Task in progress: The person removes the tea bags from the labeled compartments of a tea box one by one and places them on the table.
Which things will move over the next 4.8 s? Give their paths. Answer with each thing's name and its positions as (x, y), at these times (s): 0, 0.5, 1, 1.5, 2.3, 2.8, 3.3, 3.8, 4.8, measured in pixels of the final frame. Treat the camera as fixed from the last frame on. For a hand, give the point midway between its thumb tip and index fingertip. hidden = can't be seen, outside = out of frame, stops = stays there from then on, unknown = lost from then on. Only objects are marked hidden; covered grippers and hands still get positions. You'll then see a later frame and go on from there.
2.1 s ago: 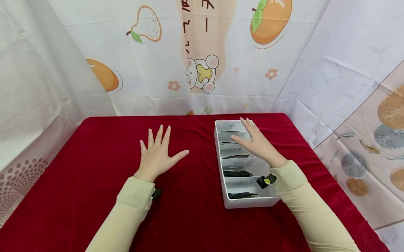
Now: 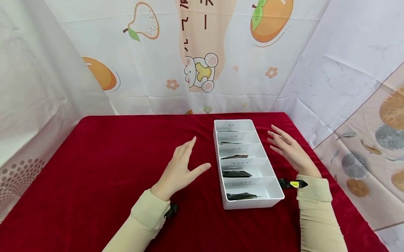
dark tea bag with pale yellow label: (241, 196) (241, 196) (241, 196) (242, 196) (242, 195) (243, 196) (241, 192) (236, 180) (207, 143)
left hand: (201, 151) (212, 158) (234, 188) (233, 200) (231, 204) (232, 204) (231, 194) (223, 175) (197, 133)
right hand: (273, 131) (263, 139) (255, 145) stops

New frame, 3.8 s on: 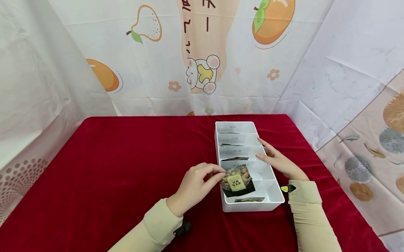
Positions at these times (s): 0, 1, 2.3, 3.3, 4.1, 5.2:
dark tea bag with pale yellow label: (237, 181) (208, 144) (200, 146) stops
left hand: (224, 176) (198, 134) (191, 141) (190, 134) (212, 132) (241, 187)

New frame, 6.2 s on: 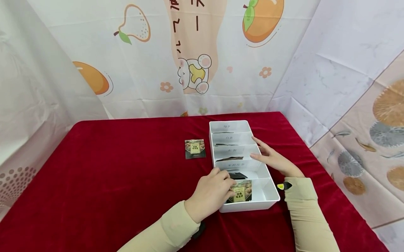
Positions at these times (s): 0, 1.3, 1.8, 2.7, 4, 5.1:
dark tea bag with pale yellow label: (239, 193) (239, 186) (241, 182) (227, 165) (180, 139) (179, 148)
left hand: (235, 192) (229, 181) (231, 174) (215, 154) (171, 131) (170, 143)

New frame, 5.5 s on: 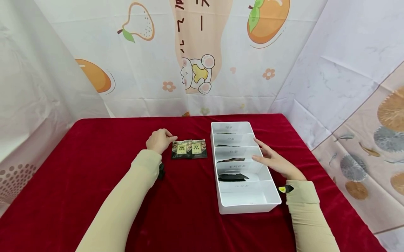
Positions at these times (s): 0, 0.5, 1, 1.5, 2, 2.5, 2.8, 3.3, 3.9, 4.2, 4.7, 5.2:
dark tea bag with orange label: (233, 177) (233, 177) (233, 177) (233, 177) (233, 177) (240, 178) (242, 178) (239, 178) (235, 170) (234, 169) (232, 165) (230, 159)
left hand: (172, 139) (183, 132) (212, 146) (238, 178) (238, 186) (237, 186) (237, 185) (240, 182) (233, 167) (232, 166) (228, 161) (223, 151)

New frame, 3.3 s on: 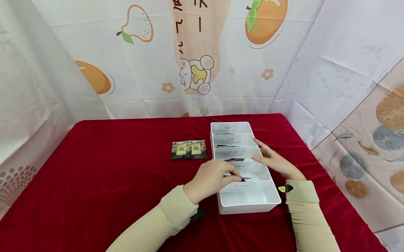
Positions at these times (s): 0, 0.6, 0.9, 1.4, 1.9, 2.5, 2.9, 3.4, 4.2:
dark tea bag with orange label: (237, 177) (234, 170) (233, 169) (230, 165) (228, 158) (214, 153) (205, 148) (194, 145) (178, 142)
left hand: (240, 182) (232, 167) (231, 166) (227, 161) (222, 151) (206, 140) (196, 136) (186, 132) (169, 131)

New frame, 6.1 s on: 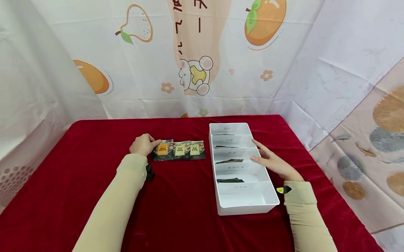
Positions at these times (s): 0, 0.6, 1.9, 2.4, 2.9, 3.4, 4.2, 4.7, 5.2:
dark tea bag with orange label: (230, 181) (230, 181) (230, 181) (230, 181) (235, 180) (235, 180) (235, 177) (224, 160) (200, 145)
left hand: (153, 143) (161, 134) (222, 162) (230, 181) (228, 191) (227, 188) (229, 179) (215, 157) (190, 137)

